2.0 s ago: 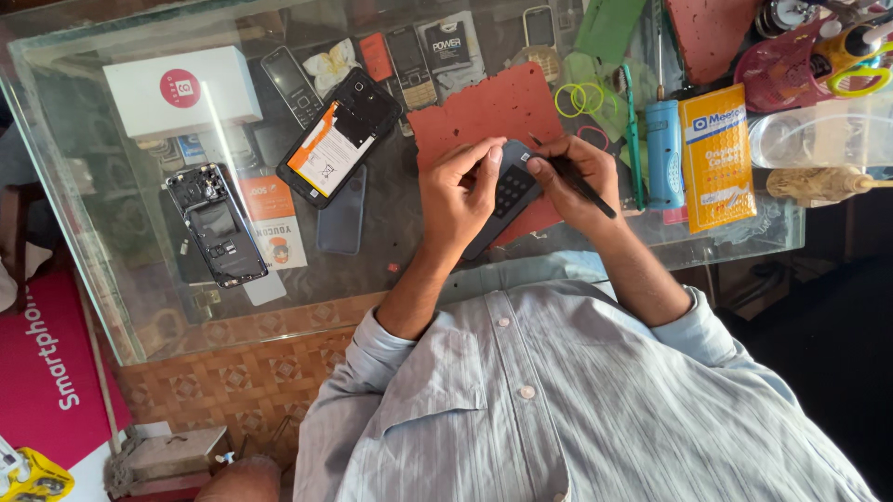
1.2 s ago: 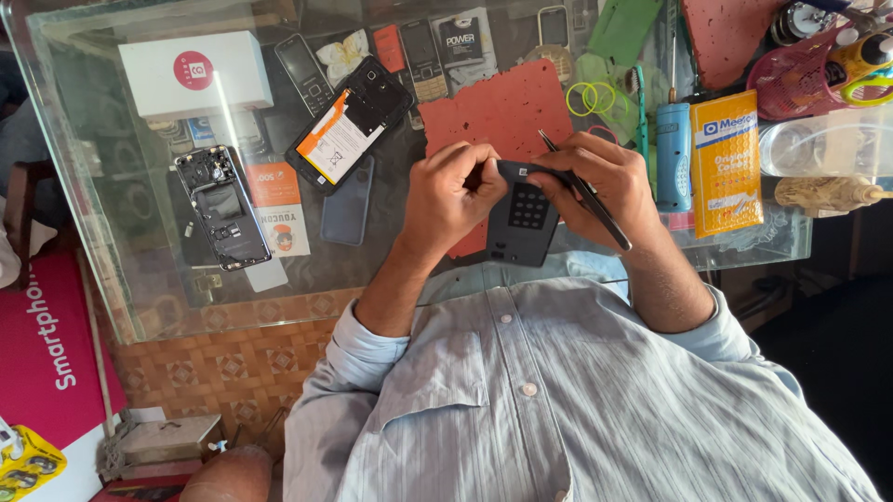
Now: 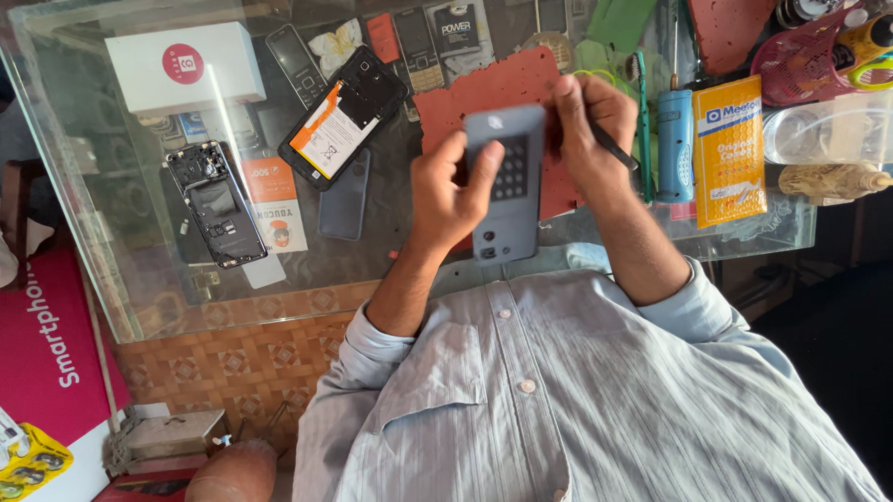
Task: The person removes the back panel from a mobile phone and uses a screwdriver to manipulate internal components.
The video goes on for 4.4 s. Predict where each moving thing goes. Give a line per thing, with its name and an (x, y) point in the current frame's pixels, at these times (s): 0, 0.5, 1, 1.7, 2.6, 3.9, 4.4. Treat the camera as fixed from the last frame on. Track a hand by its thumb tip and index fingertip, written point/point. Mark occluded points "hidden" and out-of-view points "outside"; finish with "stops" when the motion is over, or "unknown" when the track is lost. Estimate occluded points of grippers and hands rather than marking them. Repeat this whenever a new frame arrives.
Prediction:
blue-grey phone back panel: (504, 184) (475, 151) (473, 153) (498, 165) stops
black tweezers: (603, 137) (572, 211) (585, 188) (569, 191) (566, 193) (568, 196) (558, 193)
left hand: (497, 147)/(481, 166) (489, 156)/(438, 105) (501, 215)/(466, 203) (524, 184)/(513, 150) stops
right hand: (564, 79)/(548, 104) (548, 194)/(551, 172) (562, 165)/(557, 160) (545, 167)/(545, 155) (542, 169)/(545, 162) (541, 171)/(550, 168) (539, 168)/(543, 163)

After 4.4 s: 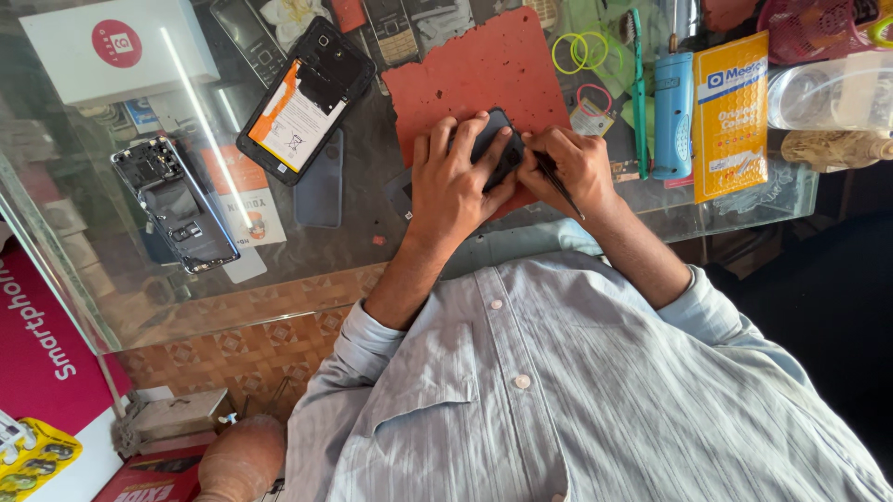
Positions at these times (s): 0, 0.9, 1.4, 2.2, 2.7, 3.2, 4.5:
black tweezers: (551, 179) (553, 171) (551, 170) (553, 168) (549, 168) (552, 168) (578, 170)
left hand: (512, 173)/(504, 133) (512, 174)/(505, 129) (513, 173)/(504, 129) (512, 173)/(503, 128) (511, 173)/(504, 126) (513, 180)/(506, 128) (511, 158)/(482, 105)

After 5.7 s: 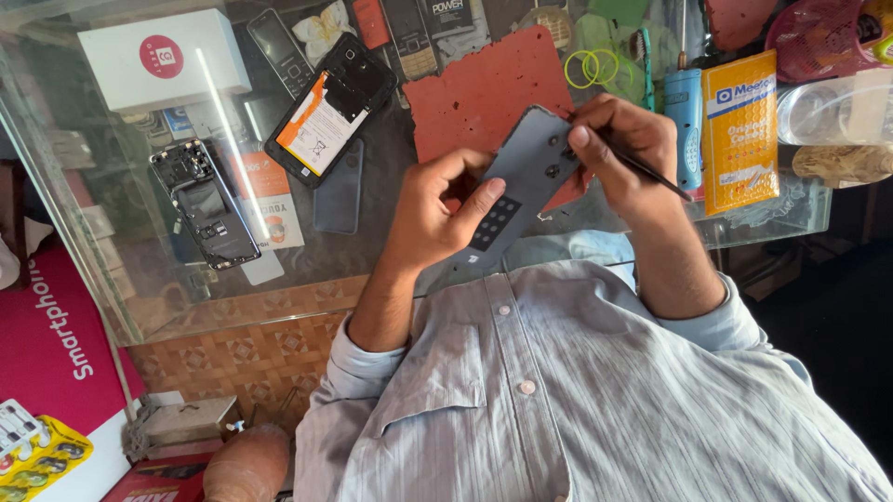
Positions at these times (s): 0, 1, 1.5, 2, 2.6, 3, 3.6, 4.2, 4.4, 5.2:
blue-grey phone back panel: (513, 188) (528, 140) (486, 122) (470, 109) (473, 86) (461, 87) (457, 91) (450, 101) (453, 104) (460, 104)
black tweezers: (628, 159) (568, 152) (592, 130) stops
blue electric screwdriver tool: (684, 125) (684, 125) (682, 108) (650, 118) (546, 227) (532, 224) stops
left hand: (499, 183)/(494, 182) (501, 149)/(488, 123) (447, 146)/(447, 133) (433, 160)/(446, 138) (444, 145)/(459, 133) (441, 169)/(447, 137) (436, 173)/(460, 148) (434, 180)/(452, 155) (436, 179)/(456, 155) (439, 181)/(459, 159)
right hand: (578, 130)/(578, 142) (534, 174)/(542, 121) (666, 129)/(718, 91) (629, 144)/(673, 119) (530, 239)/(538, 199) (528, 243)/(526, 182) (527, 243)/(535, 189) stops

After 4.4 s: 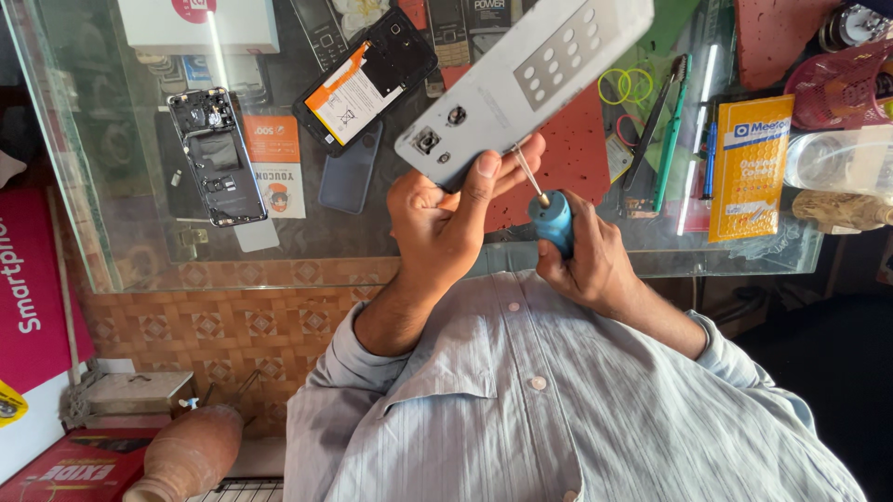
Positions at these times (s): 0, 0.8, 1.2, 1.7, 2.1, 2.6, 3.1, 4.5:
blue-grey phone back panel: (519, 86) (528, 87) (531, 88) (527, 79) (515, 137) stops
blue electric screwdriver tool: (554, 226) (555, 228) (556, 227) (553, 226) (593, 213) (601, 228) (596, 226) (652, 216)
left hand: (488, 158)/(511, 138) (492, 160)/(514, 142) (493, 163)/(514, 139) (485, 159)/(493, 130) (469, 186)/(412, 147) (486, 216)/(477, 220) (473, 210)/(466, 220) (359, 155)/(368, 149)
right hand: (546, 243)/(562, 192) (544, 245)/(563, 195) (547, 244)/(565, 192) (543, 242)/(558, 190) (567, 220)/(572, 190) (557, 230)/(567, 215) (545, 237)/(559, 225) (611, 212)/(628, 203)

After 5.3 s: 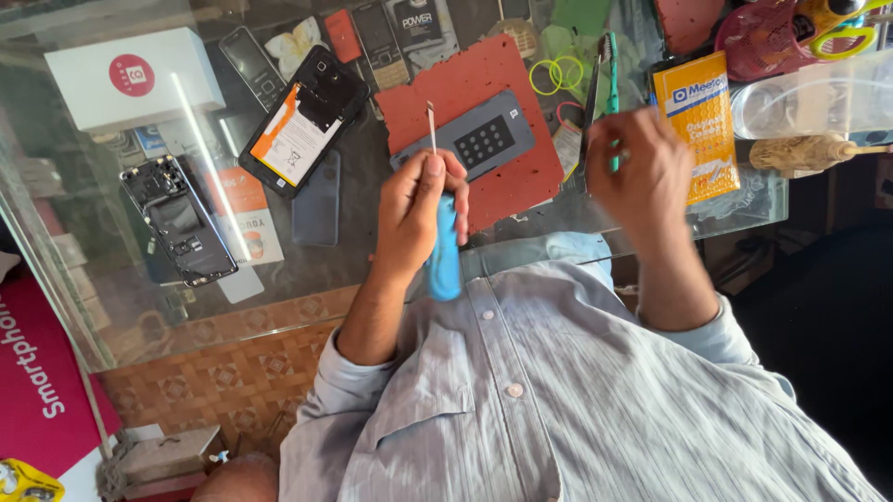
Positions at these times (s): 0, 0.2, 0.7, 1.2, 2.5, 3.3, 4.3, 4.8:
blue-grey phone back panel: (472, 142) (472, 142) (472, 142) (472, 142) (472, 142) (472, 142) (417, 93) (437, 100)
black tweezers: (590, 100) (594, 91) (528, 187) (529, 215) (515, 212) (567, 111) (597, 141) (597, 141)
blue electric screwdriver tool: (442, 237) (443, 256) (458, 235) (469, 255) (455, 247) (418, 281) (522, 214) (509, 231)
left hand: (434, 164)/(458, 181) (463, 175)/(480, 201) (483, 213)/(476, 226) (485, 244)/(479, 269) (472, 239)/(466, 258) (434, 225)/(446, 251) (395, 149)/(402, 143) (405, 164)/(397, 147)
right hand: (591, 138)/(596, 135) (589, 112)/(609, 106) (521, 189)/(511, 169) (533, 201)/(532, 228) (497, 213)/(489, 213) (552, 138)/(553, 101) (508, 231)/(510, 183) (501, 250)/(501, 189)

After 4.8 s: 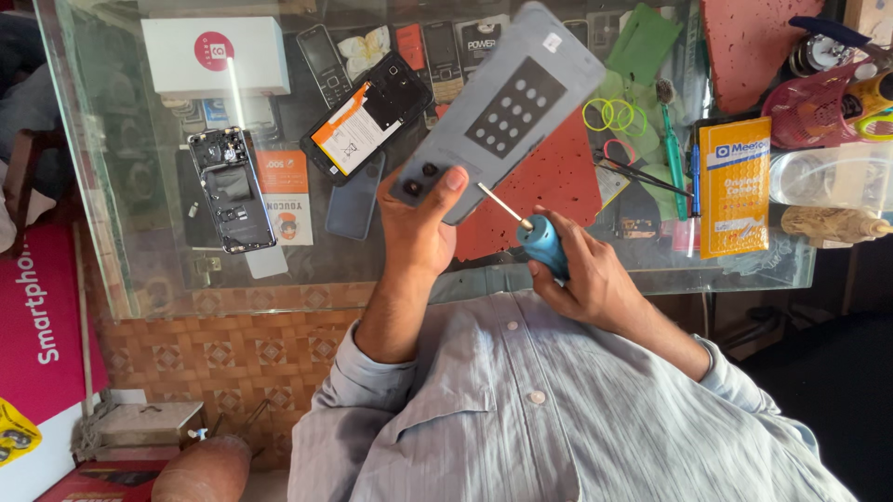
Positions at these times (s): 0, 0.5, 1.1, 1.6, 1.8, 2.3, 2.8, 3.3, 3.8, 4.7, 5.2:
blue-grey phone back panel: (497, 117) (491, 114) (504, 124) (506, 126) (504, 127) (501, 131) (503, 133) stops
left hand: (462, 169)/(455, 153) (458, 178)/(451, 151) (460, 189)/(461, 178) (464, 191)/(466, 185) (460, 195)/(466, 178) (461, 196)/(467, 185) (461, 204)/(467, 184) (461, 203)/(467, 186) (461, 208)/(467, 193) stops
right hand: (534, 264)/(543, 207) (529, 275)/(546, 221) (531, 279)/(545, 225) (530, 278)/(546, 225) (530, 278)/(546, 225) (529, 280)/(546, 227) stops

